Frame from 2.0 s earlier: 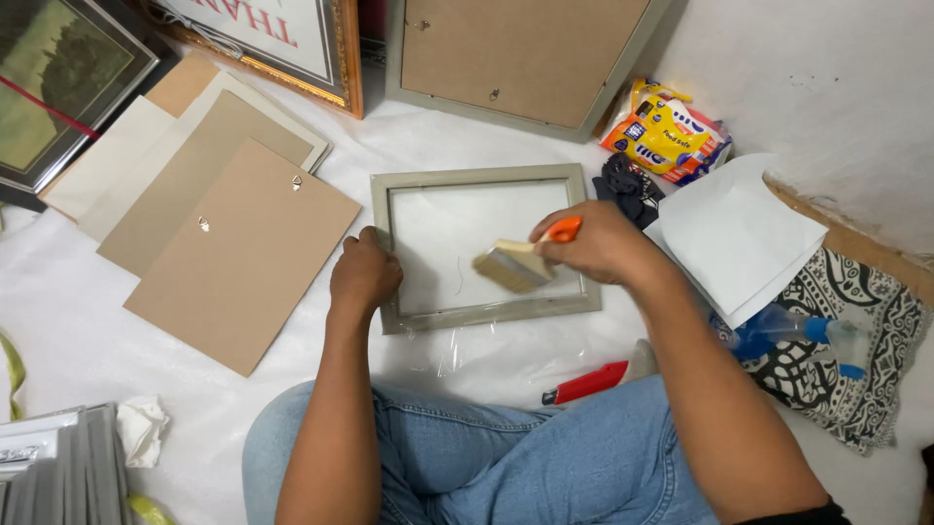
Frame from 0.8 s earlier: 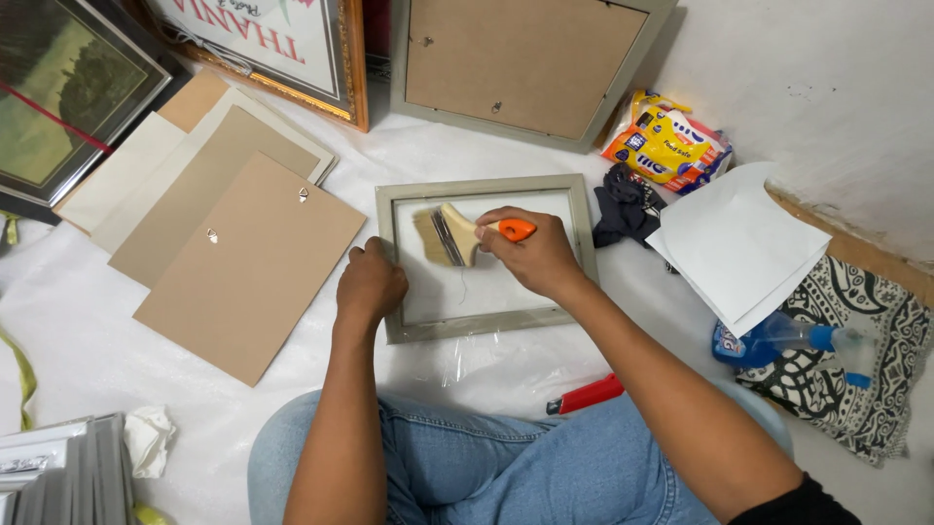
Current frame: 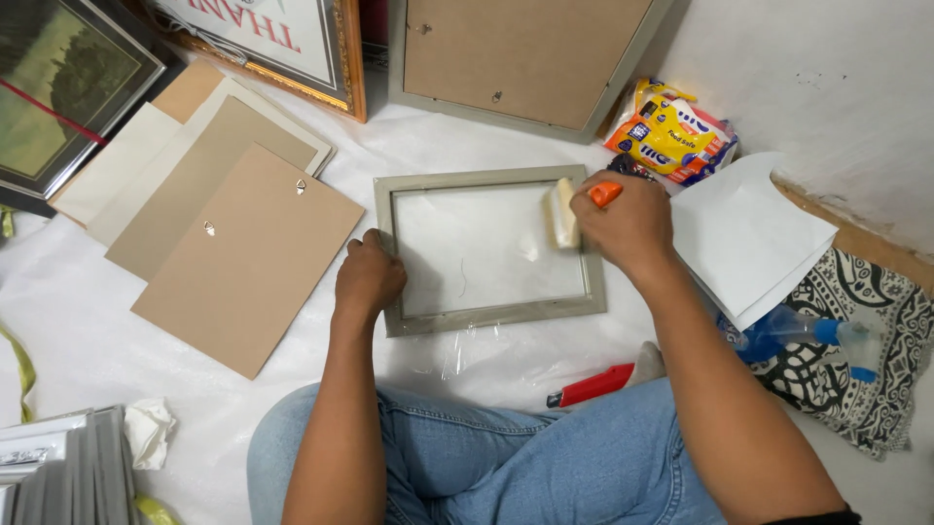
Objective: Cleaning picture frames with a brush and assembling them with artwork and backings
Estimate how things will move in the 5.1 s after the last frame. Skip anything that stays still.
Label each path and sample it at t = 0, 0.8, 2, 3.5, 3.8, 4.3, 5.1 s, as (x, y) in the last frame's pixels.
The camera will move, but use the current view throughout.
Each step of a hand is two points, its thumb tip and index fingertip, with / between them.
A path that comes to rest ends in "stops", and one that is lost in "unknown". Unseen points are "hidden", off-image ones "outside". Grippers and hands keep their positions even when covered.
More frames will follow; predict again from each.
paintbrush with orange-tipped handle: (572, 207) (594, 224) (449, 266) (441, 227) (554, 198) (576, 214) (674, 291)
right hand: (581, 200)/(576, 195) (607, 197)/(615, 210) (470, 267)/(461, 256) (462, 234)/(456, 215) (573, 189)/(568, 182) (594, 202)/(588, 201) (648, 254)/(636, 244)

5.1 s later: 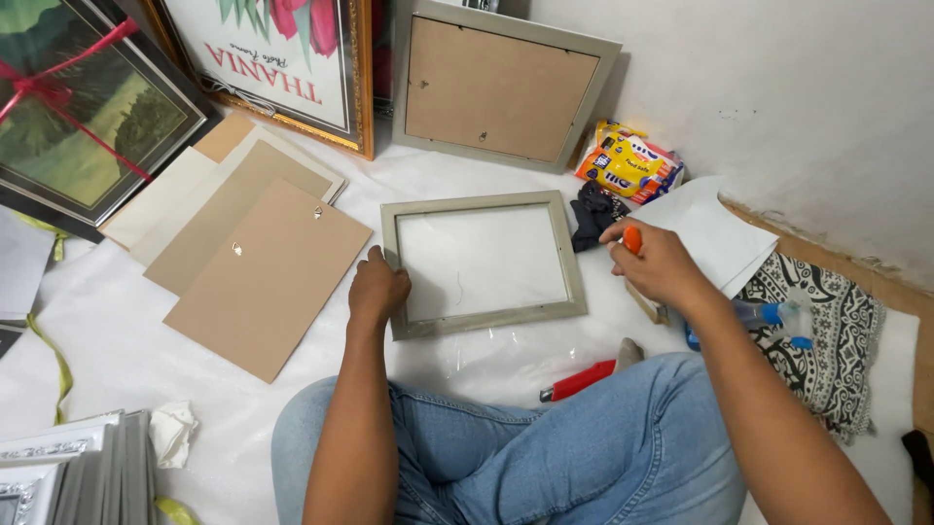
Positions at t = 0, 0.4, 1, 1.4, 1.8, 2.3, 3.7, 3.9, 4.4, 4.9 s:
paintbrush with orange-tipped handle: (639, 280) (594, 257) (600, 278) (647, 316) stops
brown backing board with metal hangers: (269, 280) (269, 280) (269, 280) (269, 280) (269, 280) (269, 280) (269, 280) (269, 280) (269, 280) (242, 263)
left hand: (400, 277)/(377, 256) (369, 251)/(338, 236) (330, 284)/(302, 281) (361, 284)/(332, 270) (383, 288)/(361, 268) (386, 285)/(374, 278) (402, 282)/(379, 278) (403, 281)/(377, 278) (382, 277)/(348, 272) (364, 264)/(314, 247)
right hand: (615, 252)/(606, 247) (597, 271)/(606, 253) (614, 291)/(619, 273) (579, 290)/(580, 288) (546, 295)/(545, 280) (543, 288)/(543, 278) (560, 272)/(558, 276) (560, 271)/(559, 275) (557, 277)/(557, 273) (553, 274)/(551, 265)

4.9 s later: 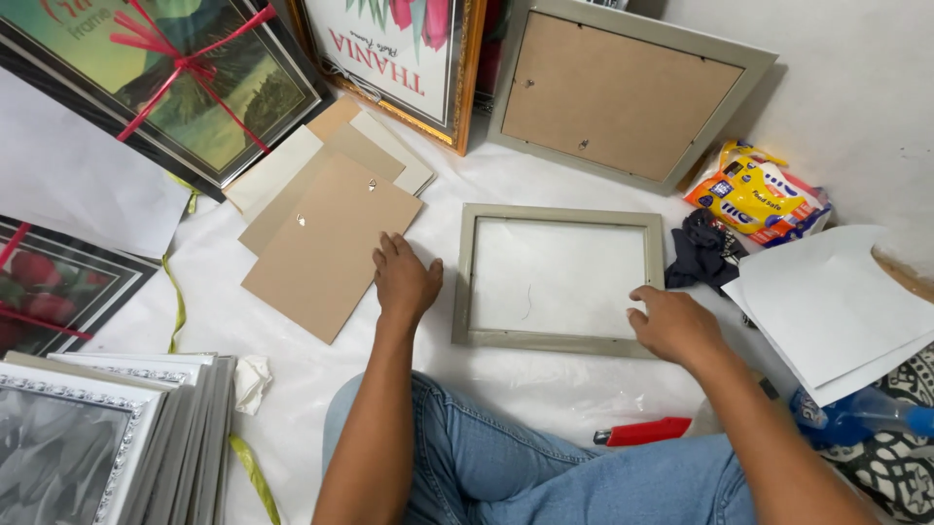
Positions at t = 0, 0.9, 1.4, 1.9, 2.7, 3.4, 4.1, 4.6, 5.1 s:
small grey picture frame: (560, 279) (565, 271) (576, 270) (581, 265) (591, 277) (591, 277) (591, 277) (579, 274) (574, 277)
brown backing board with metal hangers: (330, 245) (302, 225) (300, 215) (305, 222) (322, 230) stops
cream artwork sheet: (391, 150) (383, 152) (377, 138) (373, 140) (467, 157) (584, 232) (567, 281) stops
grey-brown cardboard sheet: (302, 190) (362, 156) (360, 135) (374, 153) (397, 187) stops
left hand: (438, 264)/(396, 240) (388, 236)/(376, 208) (359, 209)/(361, 202) (371, 207)/(373, 210) (434, 194)/(462, 176) (481, 261)/(495, 236) (479, 277)/(470, 274) (477, 289)/(456, 285) (480, 288)/(455, 278)
right hand: (639, 314)/(639, 301) (531, 324)/(523, 324) (538, 315)/(530, 321) (541, 313)/(533, 317) (573, 269)/(564, 270) (687, 266)/(694, 228) (658, 305)/(664, 292) (653, 298)/(678, 282) (654, 296)/(683, 279)

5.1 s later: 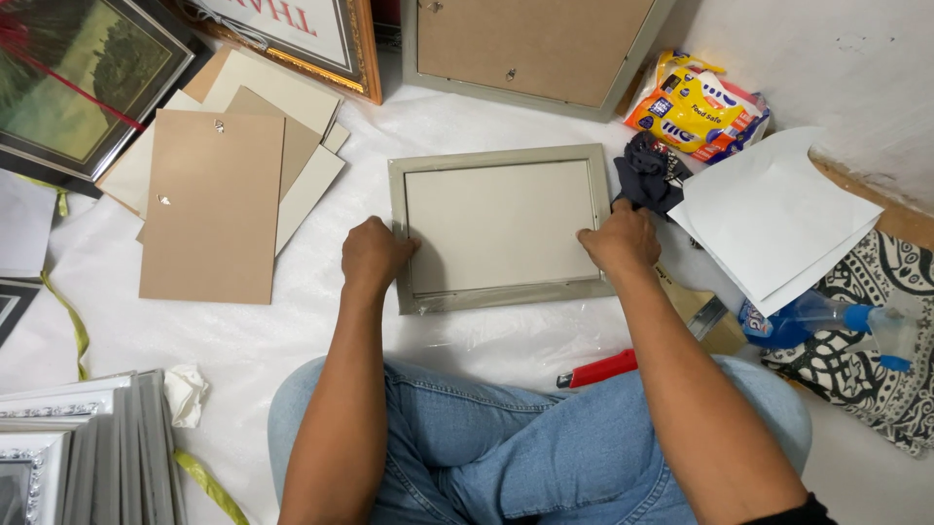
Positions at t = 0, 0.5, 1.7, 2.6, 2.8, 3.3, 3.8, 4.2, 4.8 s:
small grey picture frame: (502, 229) (516, 236) (508, 232) (508, 232) (508, 232) (508, 246) stops
cream artwork sheet: (501, 227) (508, 230) (508, 230) (508, 230) (508, 230) (507, 241) (506, 247) (504, 239) (501, 221)
clear plastic film: (511, 330) (542, 346) (510, 257) (513, 234) (513, 241) (503, 257) stops
left hand: (414, 249)/(385, 243) (513, 351)/(509, 349) (477, 299)/(459, 263) (491, 252)/(457, 212) (484, 252)/(459, 212) (431, 241)/(393, 234) (430, 239)/(388, 240) (429, 231)/(388, 236) (221, 229)/(213, 262)
right hand: (592, 233)/(619, 211) (581, 205)/(609, 185) (508, 368)/(517, 372) (521, 248)/(546, 213) (539, 236)/(561, 200) (577, 232)/(618, 213) (582, 233)/(618, 220) (572, 230)/(611, 214) (568, 214)/(607, 199)

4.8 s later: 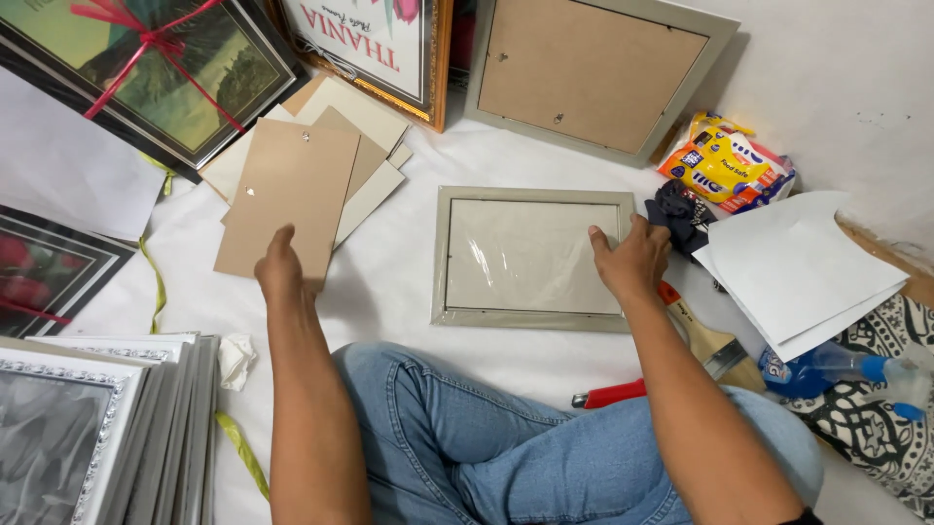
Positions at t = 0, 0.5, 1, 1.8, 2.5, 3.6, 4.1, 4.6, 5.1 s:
brown backing board with metal hangers: (289, 201) (279, 200) (419, 164) (543, 265) (541, 274) (538, 259) (540, 254) stops
left hand: (294, 210)/(279, 242) (261, 254)/(266, 273) (326, 200)/(326, 198) (446, 223)/(438, 239) (453, 232)/(439, 242) (532, 318)/(555, 251) (539, 311)/(555, 247) stops
right hand: (597, 227)/(635, 218) (598, 223)/(630, 217) (638, 173)/(666, 154) (605, 237)/(638, 225) (599, 252)/(631, 237) (603, 248)/(627, 225) (600, 259)/(624, 222) (597, 278)/(621, 220) (656, 253)/(646, 244)

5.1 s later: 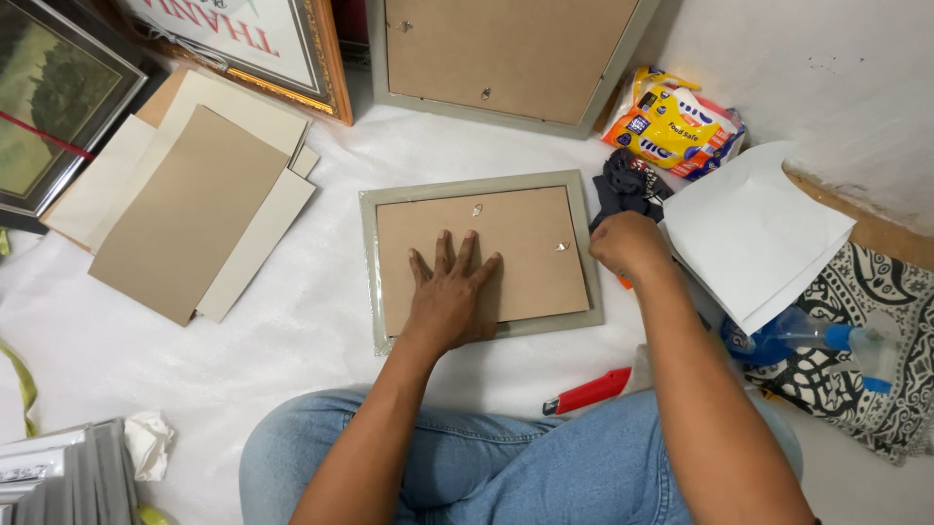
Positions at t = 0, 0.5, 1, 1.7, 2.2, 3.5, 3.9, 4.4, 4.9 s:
small grey picture frame: (480, 261) (480, 261) (480, 261) (480, 261) (482, 265) (457, 263) stops
brown backing board with metal hangers: (480, 261) (480, 261) (480, 261) (479, 264) (479, 265) (463, 263) (456, 263) (458, 261) (464, 261)
left hand: (490, 332)/(497, 258) (492, 333)/(492, 263) (493, 333)/(491, 263) (483, 329)/(488, 266) (385, 268)/(371, 241) (364, 291)/(349, 275) (373, 275)/(351, 260) (373, 278)/(355, 267) (364, 280)/(357, 271)
right hand: (603, 254)/(591, 242) (583, 249)/(594, 260) (579, 246)/(594, 259) (577, 259)/(597, 247) (553, 267)/(590, 222) (405, 331)/(379, 311) (396, 329)/(376, 307) (397, 329)/(381, 307) (405, 336)/(388, 310)

